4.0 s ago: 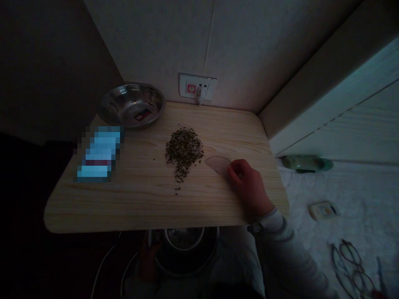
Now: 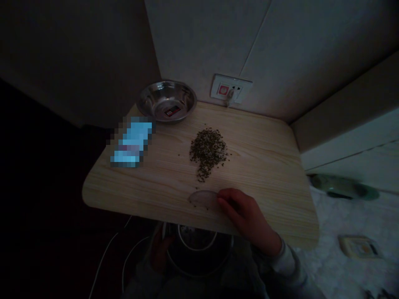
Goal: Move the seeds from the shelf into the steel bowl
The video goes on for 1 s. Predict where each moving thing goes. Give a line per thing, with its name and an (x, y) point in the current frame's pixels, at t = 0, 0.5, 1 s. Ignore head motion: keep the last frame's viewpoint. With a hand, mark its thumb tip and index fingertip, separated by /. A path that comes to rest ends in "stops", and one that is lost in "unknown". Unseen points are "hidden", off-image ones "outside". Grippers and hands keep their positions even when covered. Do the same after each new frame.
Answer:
clear plastic protractor: (204, 199) (198, 214) (195, 224)
right hand: (220, 202)/(215, 200) (217, 215)/(211, 213) (210, 225)/(205, 222)

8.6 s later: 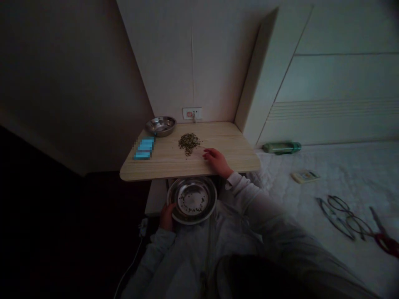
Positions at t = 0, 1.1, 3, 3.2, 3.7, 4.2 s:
clear plastic protractor: (201, 154) (193, 158) (188, 161) (188, 163) (187, 171) (193, 160)
right hand: (206, 155)/(203, 152) (201, 157)/(197, 155) (195, 159)/(191, 159) (195, 161)/(191, 161) (196, 168)/(192, 167) (197, 162)/(197, 160)

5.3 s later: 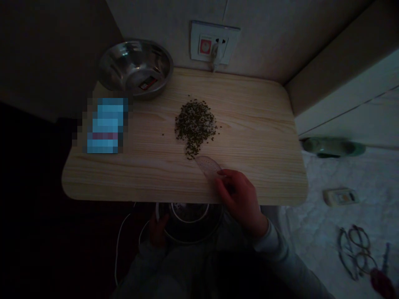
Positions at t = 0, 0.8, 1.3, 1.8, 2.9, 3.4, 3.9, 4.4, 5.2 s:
clear plastic protractor: (209, 167) (208, 165) (211, 165) (217, 158) (236, 131) (214, 143) (208, 153) (206, 143) (193, 167)
small bunch of green seeds: (192, 150) (192, 150) (192, 150) (192, 150) (192, 150) (192, 150) (192, 150) (191, 150) (188, 176)
left hand: (166, 219)/(166, 211) (167, 216)/(164, 209) (168, 216)/(166, 209) (166, 213)/(164, 206) (165, 212)/(165, 210) (165, 213)/(165, 209) (166, 211)/(162, 202) (165, 212)/(164, 206) (167, 217)/(166, 209)
right hand: (218, 182)/(218, 175) (216, 180)/(215, 173) (219, 179)/(219, 172) (226, 171)/(225, 164) (250, 138)/(245, 133) (225, 147)/(218, 141) (221, 156)/(215, 150) (216, 146)/(210, 141) (211, 169)/(204, 164)

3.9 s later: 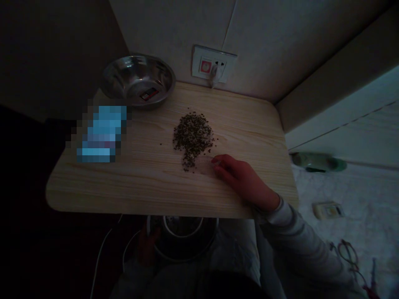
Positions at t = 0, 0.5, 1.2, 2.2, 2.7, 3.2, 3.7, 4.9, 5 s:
clear plastic protractor: (205, 165) (204, 155) (190, 178) (215, 190) (212, 201) (196, 217) (199, 193) (189, 193) (187, 193)
small bunch of green seeds: (189, 162) (189, 161) (184, 188) stops
left hand: (158, 224)/(154, 214) (157, 225)/(156, 218) (159, 230)/(159, 221) (160, 224)/(159, 214) (160, 224)/(158, 215) (161, 225)/(160, 214) (159, 227)/(159, 220) stops
right hand: (218, 168)/(212, 162) (213, 159)/(207, 153) (208, 182)/(201, 176) (233, 199)/(227, 192) (231, 209)/(224, 203) (216, 224)/(210, 215) (216, 206)/(210, 196) (206, 202)/(199, 194) (205, 202)/(198, 194)

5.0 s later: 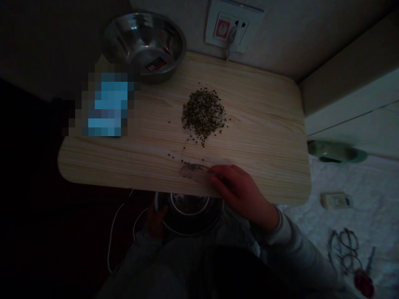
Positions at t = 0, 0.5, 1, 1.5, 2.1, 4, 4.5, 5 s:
clear plastic protractor: (196, 172) (196, 170) (195, 172) (192, 178) (190, 198) (215, 164) (216, 162) (219, 169)
right hand: (215, 182)/(207, 174) (215, 179)/(208, 172) (215, 180)/(207, 172) (212, 185)/(204, 178) (211, 201)/(203, 193) (234, 174)/(226, 165) (235, 173)/(228, 164) (238, 182)/(232, 173)

